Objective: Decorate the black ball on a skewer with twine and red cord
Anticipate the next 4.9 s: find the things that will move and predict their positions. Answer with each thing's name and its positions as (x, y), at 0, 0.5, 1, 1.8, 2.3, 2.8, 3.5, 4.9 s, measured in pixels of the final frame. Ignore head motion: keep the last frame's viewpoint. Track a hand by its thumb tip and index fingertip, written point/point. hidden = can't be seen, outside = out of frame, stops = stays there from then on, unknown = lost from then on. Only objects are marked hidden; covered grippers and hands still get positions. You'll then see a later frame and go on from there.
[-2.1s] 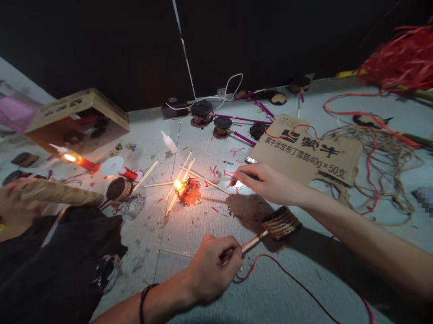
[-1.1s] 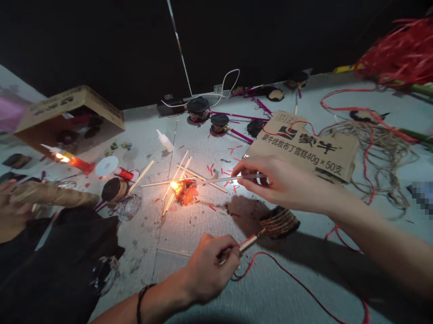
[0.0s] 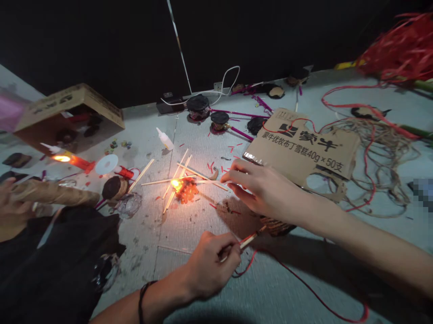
metal tweezers: (214, 182) (208, 194) (213, 193) (198, 184) (195, 185) (198, 185) stops
twine-wrapped black ball on a skewer: (266, 228) (262, 229) (263, 230) (254, 235) (254, 236) (256, 234) (250, 233) (251, 232)
left hand: (237, 249)/(238, 266) (237, 249)/(238, 265) (238, 249)/(238, 265) (237, 248)/(234, 266) (237, 248)/(236, 264) (238, 249)/(235, 265) (236, 240)/(233, 259) (236, 241)/(230, 260)
right hand: (233, 186)/(223, 186) (231, 198)/(222, 202) (244, 194)/(233, 200) (224, 194)/(212, 192) (220, 192)/(209, 190) (220, 192)/(211, 192) (218, 188)/(207, 186) (221, 188)/(210, 186)

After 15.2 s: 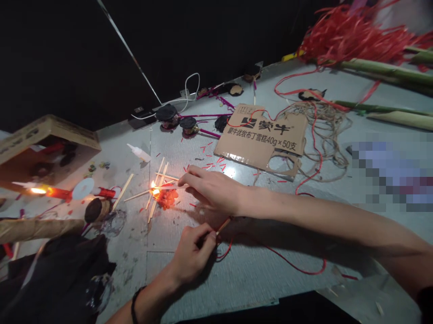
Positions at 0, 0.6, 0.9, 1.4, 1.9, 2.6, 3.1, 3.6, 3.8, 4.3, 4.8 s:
right hand: (192, 190)/(181, 189) (194, 196)/(181, 192) (194, 192)/(181, 191) (194, 199)/(182, 190) (194, 198)/(181, 189) (191, 195)/(181, 189) (192, 196)/(180, 189) (192, 193)/(180, 189) (192, 193)/(180, 190) (192, 194)/(179, 190) (193, 199)/(180, 193)

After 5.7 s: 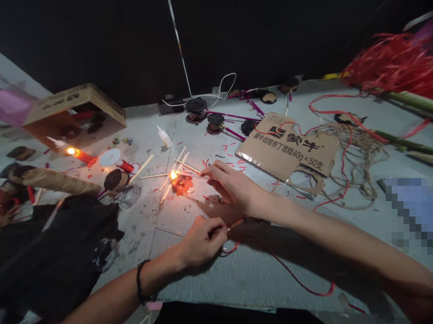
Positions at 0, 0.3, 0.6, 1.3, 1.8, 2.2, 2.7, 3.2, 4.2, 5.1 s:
metal tweezers: (193, 175) (192, 175) (192, 175) (192, 175) (212, 171) (208, 171) (207, 173) (204, 176) (205, 186) (202, 180)
right hand: (212, 189)/(202, 182) (212, 190)/(200, 181) (211, 190)/(200, 181) (210, 184)/(199, 180) (220, 168)/(214, 172) (218, 168)/(212, 173) (217, 170)/(210, 175) (216, 175)/(208, 177) (221, 186)/(214, 190) (216, 185)/(209, 189)

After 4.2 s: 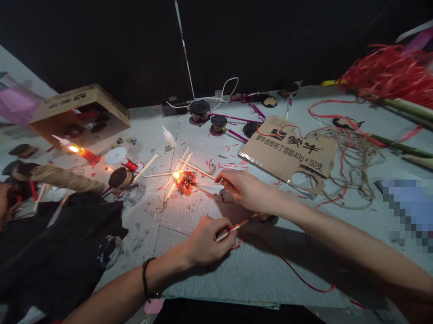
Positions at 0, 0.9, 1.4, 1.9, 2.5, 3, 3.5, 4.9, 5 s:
wooden chopstick: (177, 168) (177, 168) (177, 168) (177, 170) (172, 174) (163, 180) hidden (187, 213) (186, 214)
wooden chopstick: (160, 175) (160, 175) (160, 175) (160, 175) (160, 175) (165, 169) (160, 160) stops
left hand: (236, 234)/(230, 245) (235, 234)/(231, 244) (161, 223)/(164, 221) (169, 198)/(165, 202) (165, 205)/(157, 211) (158, 205)/(150, 209) unknown
right hand: (225, 184)/(218, 188) (221, 183)/(214, 187) (222, 177)/(215, 183) (221, 179)/(212, 182) (222, 180)/(212, 182) (220, 179)/(212, 182) (220, 179)/(212, 183) (226, 181)/(216, 183) (226, 180)/(216, 182)

